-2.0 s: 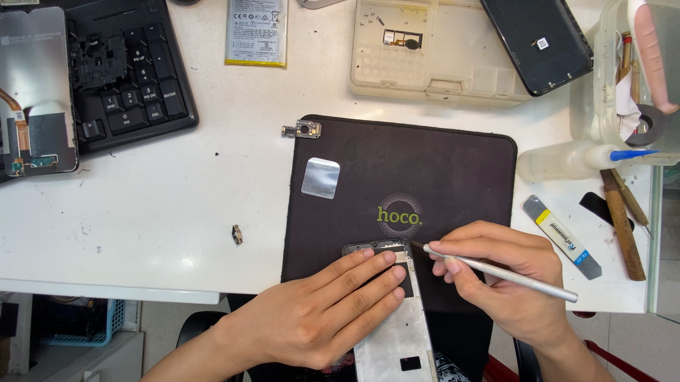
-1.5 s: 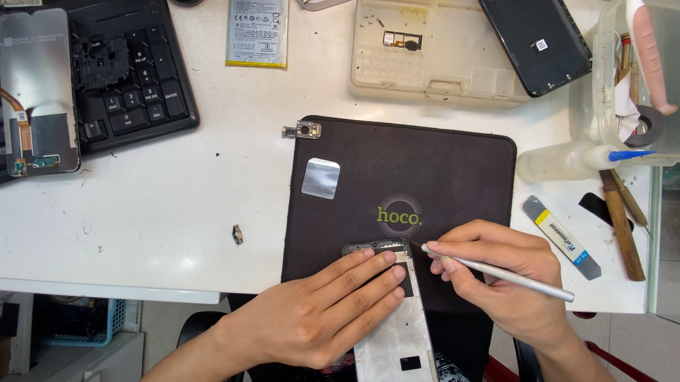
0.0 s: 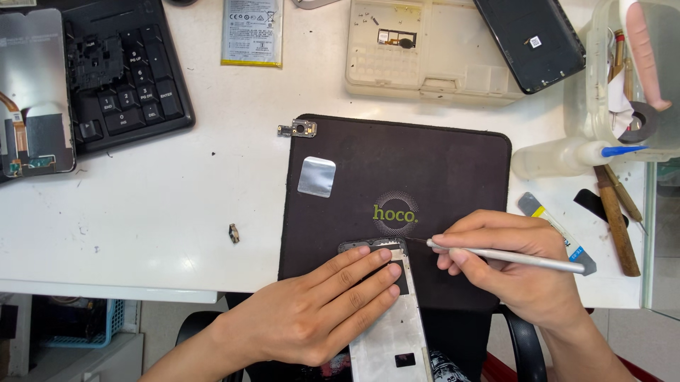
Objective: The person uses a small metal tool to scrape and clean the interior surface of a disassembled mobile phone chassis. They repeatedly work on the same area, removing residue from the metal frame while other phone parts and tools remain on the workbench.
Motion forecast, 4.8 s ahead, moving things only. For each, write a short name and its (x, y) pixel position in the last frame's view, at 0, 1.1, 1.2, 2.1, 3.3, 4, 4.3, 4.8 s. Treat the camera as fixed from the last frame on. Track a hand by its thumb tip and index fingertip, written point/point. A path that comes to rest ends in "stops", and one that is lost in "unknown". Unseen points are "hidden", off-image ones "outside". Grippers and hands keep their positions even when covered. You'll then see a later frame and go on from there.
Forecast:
silver craft knife: (496, 255) (476, 328) (501, 310) (457, 271) (444, 273) (450, 274) (457, 277) (454, 278)
left hand: (366, 318)/(392, 286) (385, 317)/(370, 303) (386, 323)/(363, 306) (363, 313)/(388, 287) stops
right hand: (452, 249)/(436, 236) (435, 323)/(428, 306) (451, 304)/(440, 290) (414, 259)/(408, 249) (403, 262)/(401, 250) (407, 261)/(405, 250) (415, 258)/(411, 249) (414, 262)/(412, 251)

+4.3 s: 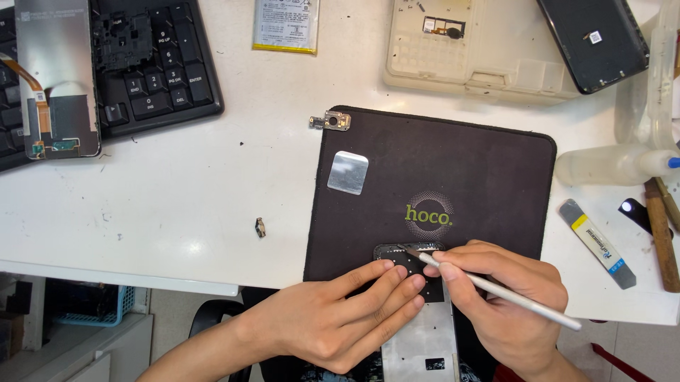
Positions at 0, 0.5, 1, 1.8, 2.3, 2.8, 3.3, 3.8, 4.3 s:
silver craft knife: (491, 286) (487, 287) (479, 286) (482, 286) (482, 282) (480, 284) (473, 292) (485, 286) (479, 285)
right hand: (446, 264)/(441, 253) (444, 267)/(442, 255) (434, 270)/(432, 254) (435, 266)/(432, 253) (434, 265)/(432, 250) (437, 271)/(436, 253) (428, 276)/(424, 259) (439, 268)/(437, 252) (435, 268)/(432, 249)

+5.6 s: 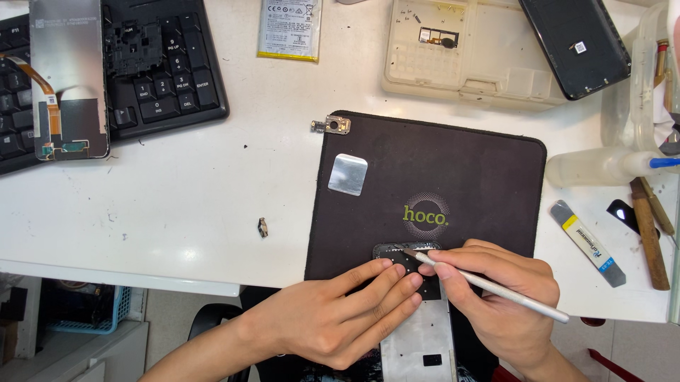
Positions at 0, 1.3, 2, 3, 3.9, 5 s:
silver craft knife: (484, 283) (461, 277) (413, 245) (413, 236) (514, 302) (520, 290)
right hand: (439, 265)/(436, 247) (424, 266)/(418, 247) (392, 260)/(383, 241) (383, 255)/(386, 241) (485, 283)/(485, 256) (464, 269)/(461, 252)

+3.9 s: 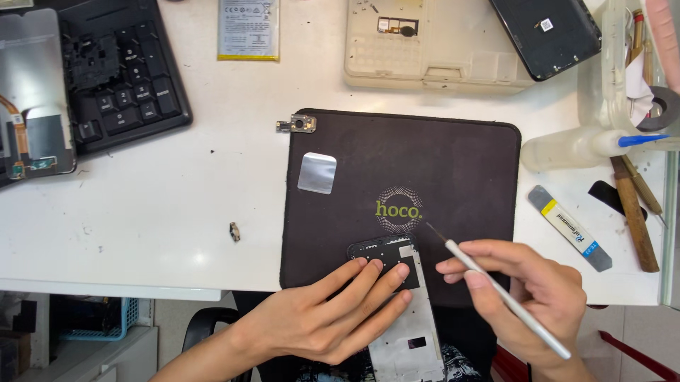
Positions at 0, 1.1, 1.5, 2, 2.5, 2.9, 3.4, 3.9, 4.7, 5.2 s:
silver craft knife: (499, 290) (503, 278) (506, 275) (506, 275) (502, 277) (500, 276) (499, 278) (503, 274) stops
right hand: (470, 272)/(469, 245) (448, 259)/(442, 242) (448, 258)/(442, 245) stops

